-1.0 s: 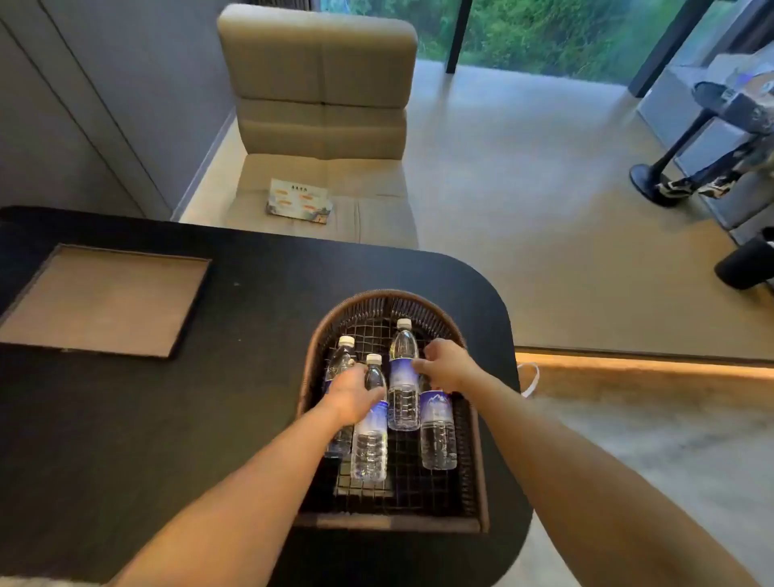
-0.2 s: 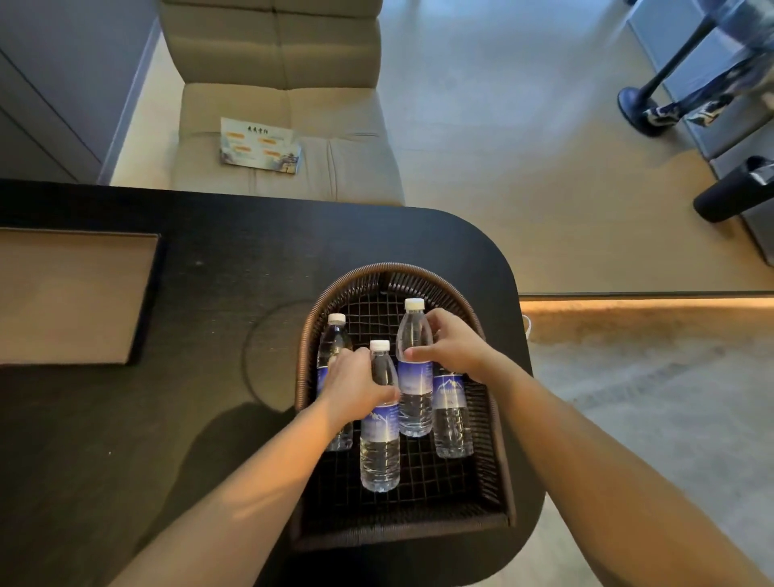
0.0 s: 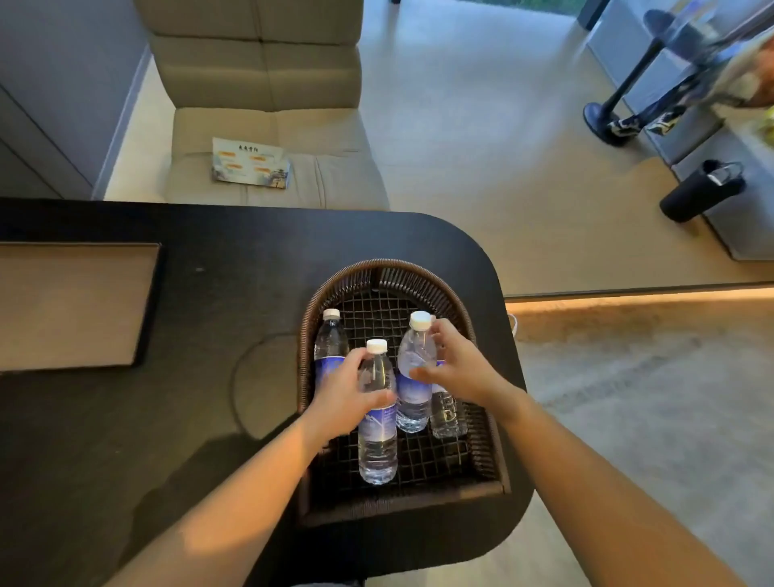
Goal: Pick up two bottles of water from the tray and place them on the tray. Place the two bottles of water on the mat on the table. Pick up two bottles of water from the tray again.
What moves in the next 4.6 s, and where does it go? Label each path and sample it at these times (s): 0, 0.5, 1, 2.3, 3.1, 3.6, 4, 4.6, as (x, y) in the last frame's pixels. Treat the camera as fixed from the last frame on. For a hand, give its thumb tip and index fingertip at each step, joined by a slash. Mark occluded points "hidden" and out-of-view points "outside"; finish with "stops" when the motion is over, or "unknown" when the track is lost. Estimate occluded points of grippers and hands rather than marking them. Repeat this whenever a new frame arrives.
clear water bottle with blue label: (377, 414) (317, 428) (31, 390) outside outside stops
clear water bottle with blue label: (416, 375) (392, 414) (134, 374) outside stops
clear water bottle with blue label: (330, 361) (330, 361) (330, 361) (330, 361) (330, 361) (330, 361) (336, 379) (353, 379)
clear water bottle with blue label: (446, 405) (446, 405) (446, 405) (446, 405) (446, 405) (446, 405) (439, 379) (415, 386)
left hand: (393, 399)/(381, 362) (326, 444)/(307, 386) (20, 401)/outside outside (6, 367)/(3, 351) (270, 446)/(271, 441) (364, 381)/(349, 371) (372, 351)/(343, 340)
right hand: (411, 374)/(418, 337) (372, 442)/(392, 393) (73, 404)/(81, 344) outside (76, 345)/(114, 323) (355, 421)/(376, 405) (420, 380)/(440, 368) (391, 358)/(411, 351)

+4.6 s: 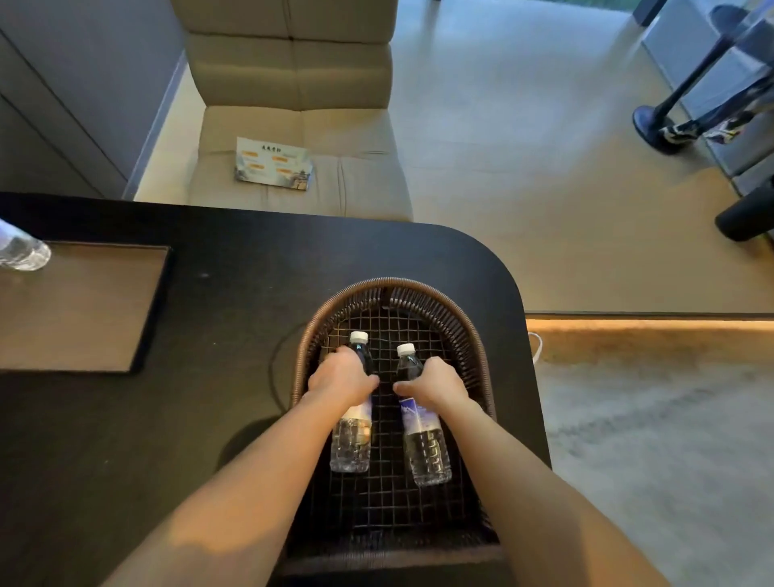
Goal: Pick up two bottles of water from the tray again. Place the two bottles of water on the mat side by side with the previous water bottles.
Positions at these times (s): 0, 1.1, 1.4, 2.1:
clear water bottle with blue label: (353, 405) (193, 532) outside outside
clear water bottle with blue label: (421, 416) (311, 459) (159, 442) outside
left hand: (374, 378)/(345, 363) (216, 570)/(160, 483) outside outside
right hand: (395, 387)/(417, 381) (265, 538)/(286, 467) (72, 506)/(99, 428) outside

